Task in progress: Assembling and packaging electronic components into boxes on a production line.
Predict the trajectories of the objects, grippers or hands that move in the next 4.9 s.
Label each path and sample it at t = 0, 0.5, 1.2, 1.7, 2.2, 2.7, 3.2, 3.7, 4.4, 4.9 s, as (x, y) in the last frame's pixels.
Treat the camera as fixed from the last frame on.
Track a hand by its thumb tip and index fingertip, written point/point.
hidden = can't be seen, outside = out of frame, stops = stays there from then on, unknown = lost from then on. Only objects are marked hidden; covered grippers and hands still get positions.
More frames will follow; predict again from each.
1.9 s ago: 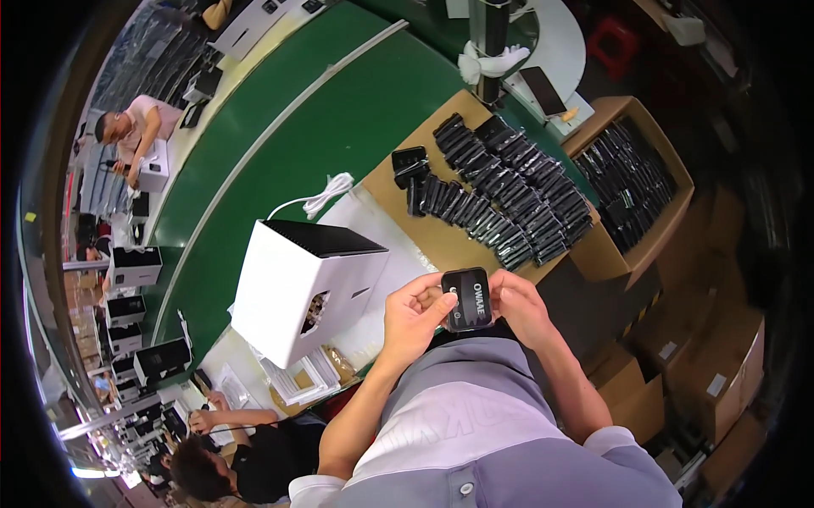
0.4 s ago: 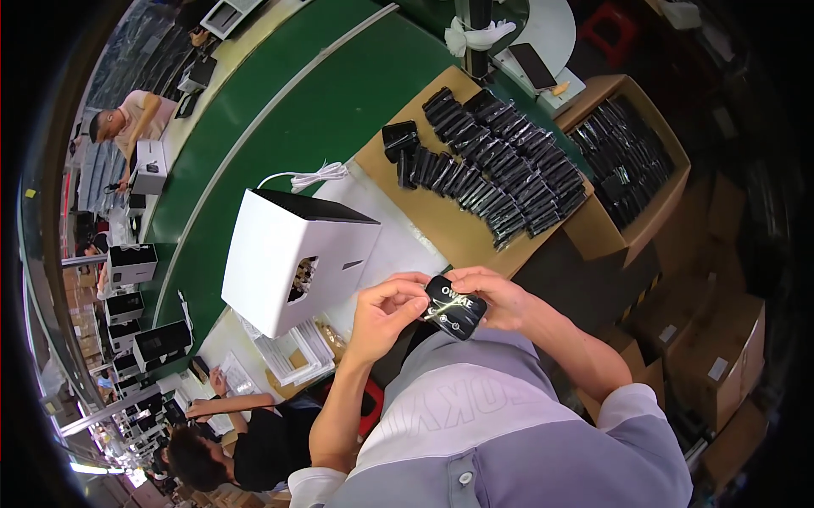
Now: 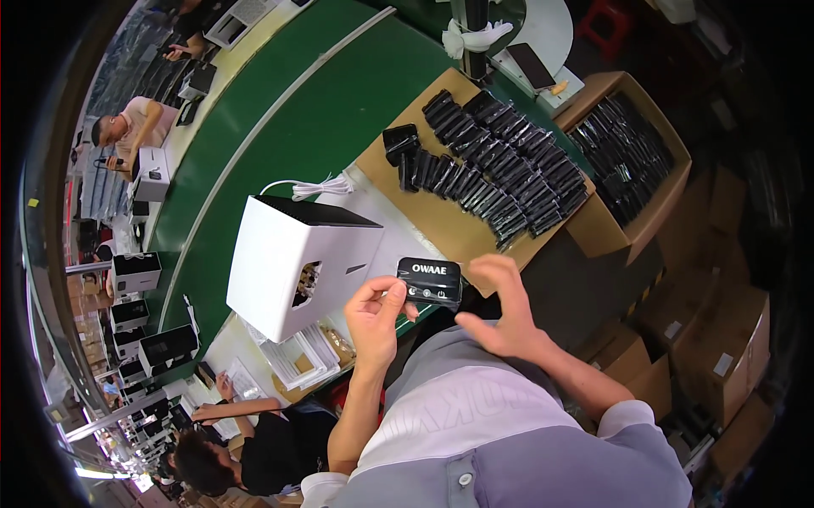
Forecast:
black OWAAE control panel: (430, 282) (416, 272) (419, 285) (424, 287) (405, 264) (404, 257) (399, 270) (367, 272) (350, 274) (347, 274)
white and black boxy appliance: (301, 264) (301, 264) (301, 264) (301, 264) (301, 264) (301, 264) (303, 270) (316, 290) stops
left hand: (402, 286)/(405, 284) (392, 287)/(388, 277) (389, 302)/(381, 281) (394, 304)/(391, 274) (391, 295)/(401, 286) (290, 284)/(278, 264) (258, 256)/(266, 257) (261, 285)/(256, 274) (275, 270)/(265, 256) (272, 269)/(264, 256)
right hand: (462, 312)/(472, 269) (445, 277)/(452, 270) (439, 261)/(434, 252) (451, 264)/(449, 263) (429, 254)/(420, 263) (415, 255)/(425, 264) (412, 260)/(417, 272) (369, 270)/(382, 277) (347, 274)/(361, 278) (347, 276)/(362, 279)

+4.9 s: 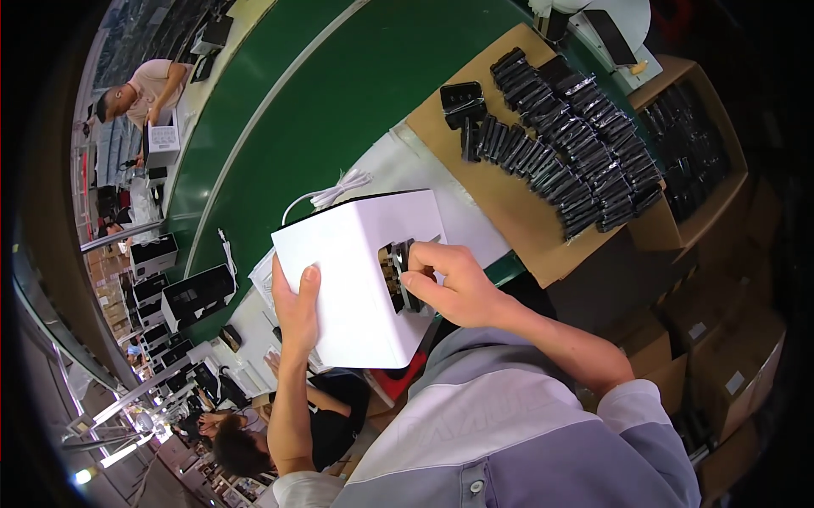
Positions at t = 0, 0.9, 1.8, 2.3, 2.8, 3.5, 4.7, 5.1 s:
black OWAAE control panel: (407, 276) (395, 280) (401, 278) (402, 270) (403, 210) hidden hidden hidden
white and black boxy appliance: (360, 279) (357, 279) (359, 282) (364, 275) (344, 204) (247, 1) (234, 55) (234, 55)
left hand: (312, 264)/(299, 242) (315, 269)/(299, 245) (323, 265)/(306, 239) (301, 278)/(288, 261) (301, 191)/(306, 191) outside outside outside
right hand: (408, 278)/(425, 282) (397, 286)/(418, 284) (409, 315)/(425, 310) (461, 200)/(462, 186) (461, 228)/(463, 200) (453, 235)/(448, 208) (519, 212)/(517, 199) (614, 240)/(610, 233)

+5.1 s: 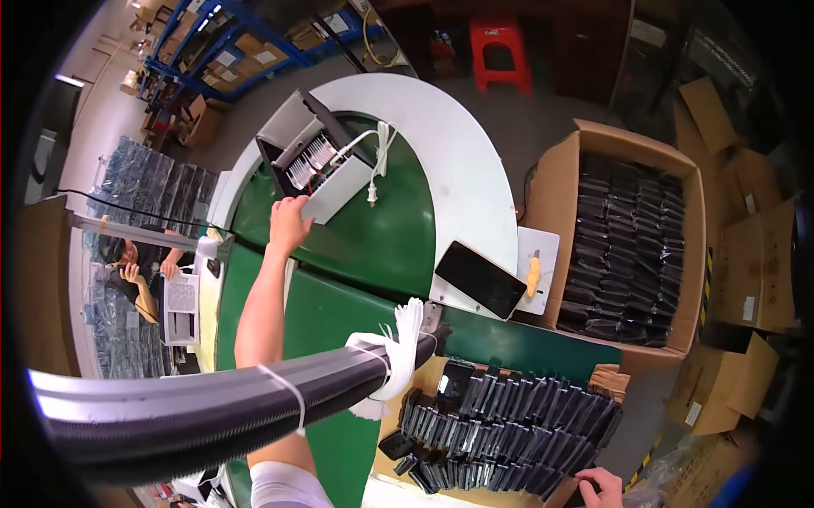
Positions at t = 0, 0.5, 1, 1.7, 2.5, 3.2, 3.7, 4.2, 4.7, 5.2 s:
white and black boxy appliance: (314, 157) (307, 172) (251, 331) outside outside stops
left hand: (310, 218)/(304, 197) (280, 206)/(278, 197) (191, 346)/(186, 334) outside outside outside outside outside outside outside
right hand: (585, 481)/(580, 475) (600, 483)/(597, 476) (459, 507)/(450, 497) (349, 505)/outside (453, 494)/(452, 485) (523, 485)/(526, 483) outside outside outside outside

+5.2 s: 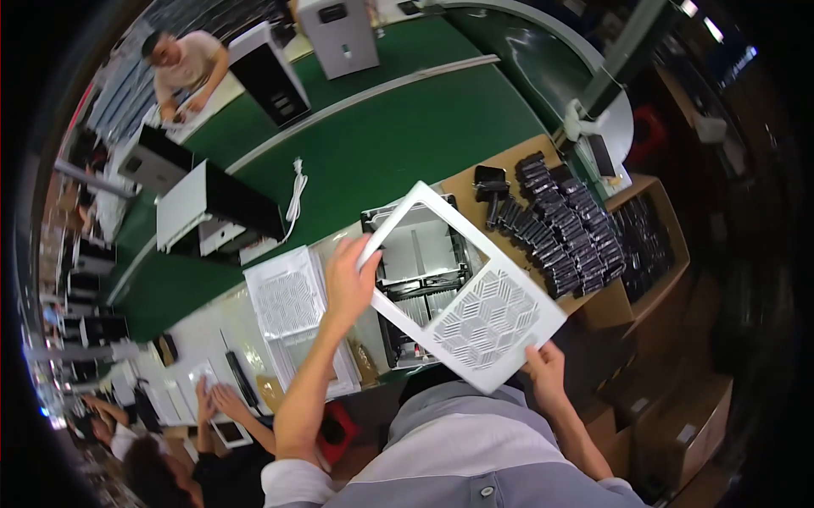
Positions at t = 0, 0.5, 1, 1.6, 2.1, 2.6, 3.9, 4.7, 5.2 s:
white vented cover panel: (458, 287) (419, 284) (425, 283) (425, 276) (438, 280) (425, 273) hidden hidden hidden
black OWAAE control panel: hidden hidden hidden hidden hidden hidden (551, 285) (557, 310) (543, 313)
left hand: (376, 253)/(370, 238) (390, 214)/(393, 200) (393, 217)/(393, 198) (412, 211)/(408, 195) (432, 288)/(436, 274) (435, 364)/(429, 351) (556, 295)/(545, 281) (539, 315)/(535, 292) (522, 284)/(523, 293)
right hand: (530, 345)/(521, 337) (447, 360)/(430, 373) (453, 358)/(441, 376) (377, 359)/(380, 318) (524, 353)/(528, 343) (559, 303)/(555, 308) (555, 317)/(557, 307) (566, 294)/(565, 304) (559, 305)/(559, 309)

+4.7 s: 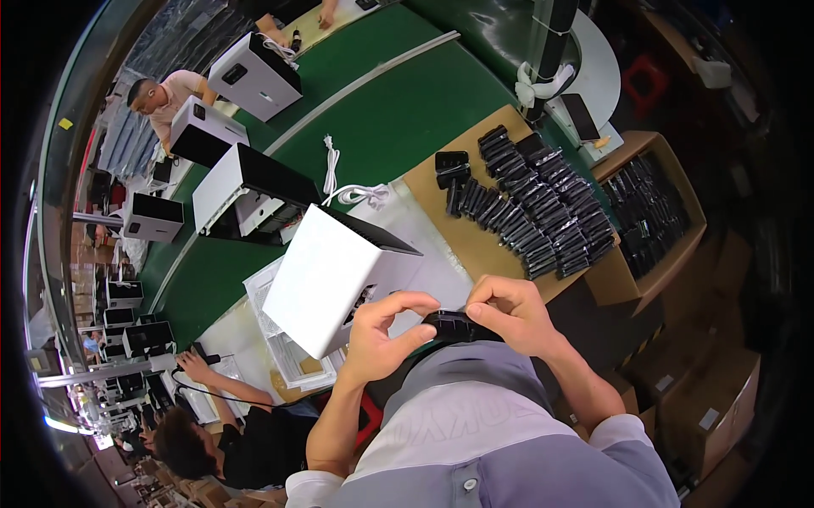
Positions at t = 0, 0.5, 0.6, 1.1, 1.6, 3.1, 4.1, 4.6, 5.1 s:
white and black boxy appliance: (334, 277) (334, 277) (334, 277) (334, 277) (336, 279) (355, 302) (357, 302) (353, 301) (349, 299)
black OWAAE control panel: (458, 325) (447, 326) (447, 327) (448, 340) (463, 328) (407, 284) (395, 282) (389, 281) (386, 287)
left hand: (433, 331)/(433, 307) (422, 298)/(430, 305) (422, 297)/(431, 301) (434, 305)/(437, 314) (278, 241)/(265, 228) (315, 274)/(298, 258) (321, 279)/(299, 259) stops
right hand: (471, 308)/(472, 318) (465, 319)/(468, 321) (467, 319)/(470, 322) (469, 331)/(477, 339) (473, 321)/(480, 338) (400, 289)/(420, 294) (393, 293)/(411, 298) (389, 299)/(410, 303) (388, 303)/(405, 303)

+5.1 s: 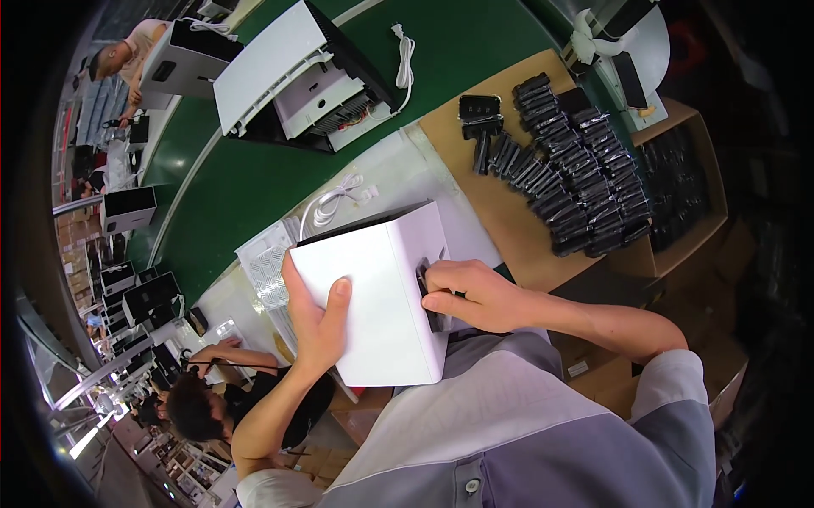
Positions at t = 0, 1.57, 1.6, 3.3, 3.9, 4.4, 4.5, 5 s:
white and black boxy appliance: (375, 296) (135, 392) (122, 371) outside outside outside outside hidden
black OWAAE control panel: (430, 297) (202, 323) (188, 307) outside outside outside outside hidden
white and black boxy appliance: (305, 79) (305, 44) (304, 45) (412, 1) (340, 18) (344, 220) (385, 239) (405, 229)
left hand: (343, 278)/(306, 245) (105, 371)/(111, 330) (91, 360)/(98, 324) (344, 75)/outside (225, 24)/outside (212, 187)/(216, 146) (279, 186)/(293, 148) (323, 202)/(310, 176)
right hand: (427, 306)/(443, 300) (330, 59)/(331, 65) (310, 47)/(315, 55) (351, 21)/(358, 7) (461, 102)/(441, 104) (438, 172)/(428, 154) (464, 216)/(456, 199) (482, 227)/(495, 219)

